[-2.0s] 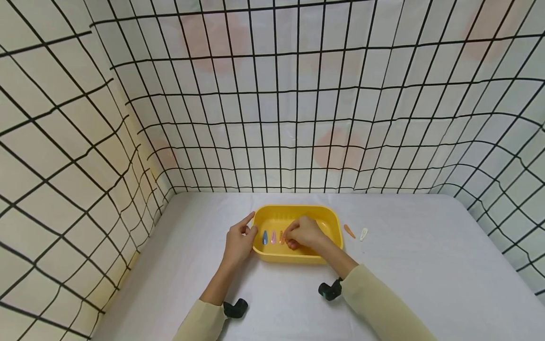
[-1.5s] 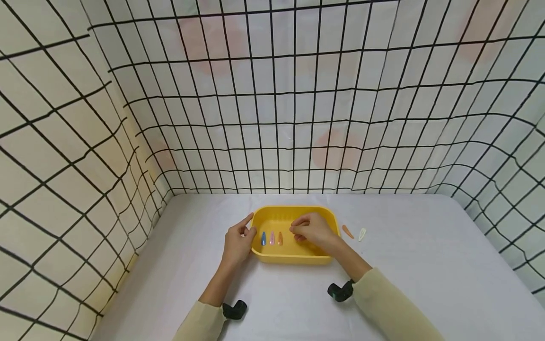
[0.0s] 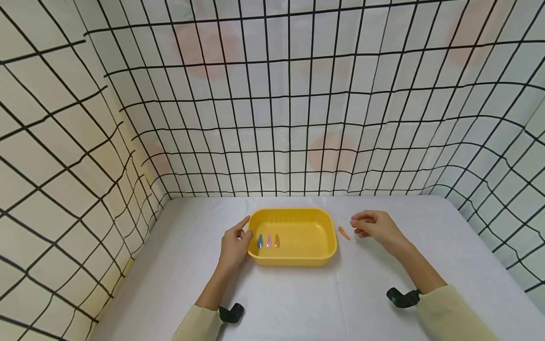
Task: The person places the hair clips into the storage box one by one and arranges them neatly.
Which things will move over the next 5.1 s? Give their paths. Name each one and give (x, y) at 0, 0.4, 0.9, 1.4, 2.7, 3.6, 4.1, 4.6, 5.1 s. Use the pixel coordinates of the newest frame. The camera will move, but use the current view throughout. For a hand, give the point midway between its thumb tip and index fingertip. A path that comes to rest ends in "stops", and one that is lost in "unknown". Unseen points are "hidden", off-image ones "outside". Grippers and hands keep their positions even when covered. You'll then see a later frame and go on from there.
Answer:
white hair clip: (358, 236) (358, 236) (358, 236) (357, 237) (356, 234) (357, 229) (347, 224) (329, 222) (313, 224)
right hand: (354, 219) (361, 223) (358, 226) (360, 237) (362, 236) (359, 228) (351, 223) (333, 222) (318, 225)

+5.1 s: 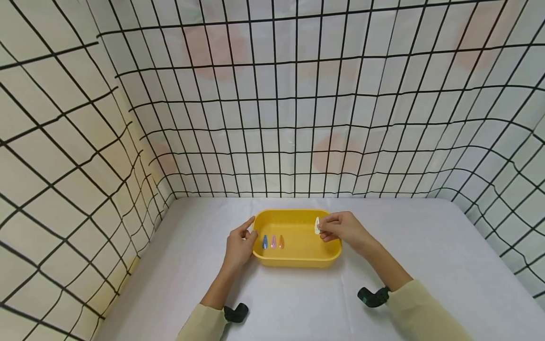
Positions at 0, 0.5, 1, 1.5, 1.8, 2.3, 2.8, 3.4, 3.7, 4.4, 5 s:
white hair clip: (318, 225) (303, 229) (296, 233) (291, 235) (290, 239) stops
right hand: (322, 226) (308, 228) (300, 234) (295, 236) (296, 239) (295, 241) (294, 242) (296, 233) (303, 227) (334, 221) (351, 226)

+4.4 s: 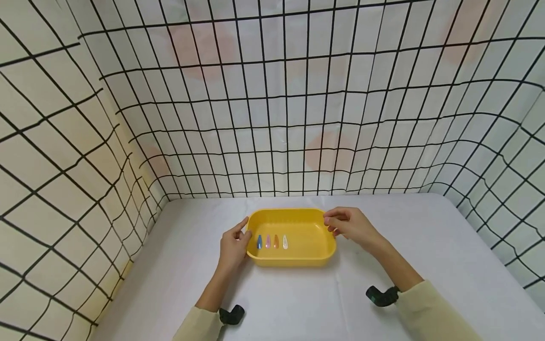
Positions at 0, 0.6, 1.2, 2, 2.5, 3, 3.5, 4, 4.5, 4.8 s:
right hand: (328, 219) (345, 223) (350, 234) (348, 234) (346, 235) (348, 232) (348, 229) stops

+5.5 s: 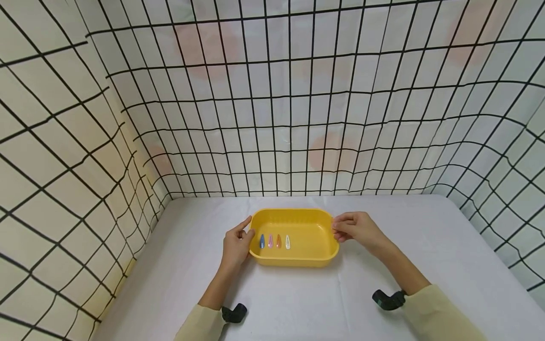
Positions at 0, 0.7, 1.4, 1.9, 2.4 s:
orange hair clip: (334, 224) (311, 226) (298, 233) (296, 239) (296, 241)
right hand: (335, 224) (314, 223) (301, 230) (301, 239) (300, 240)

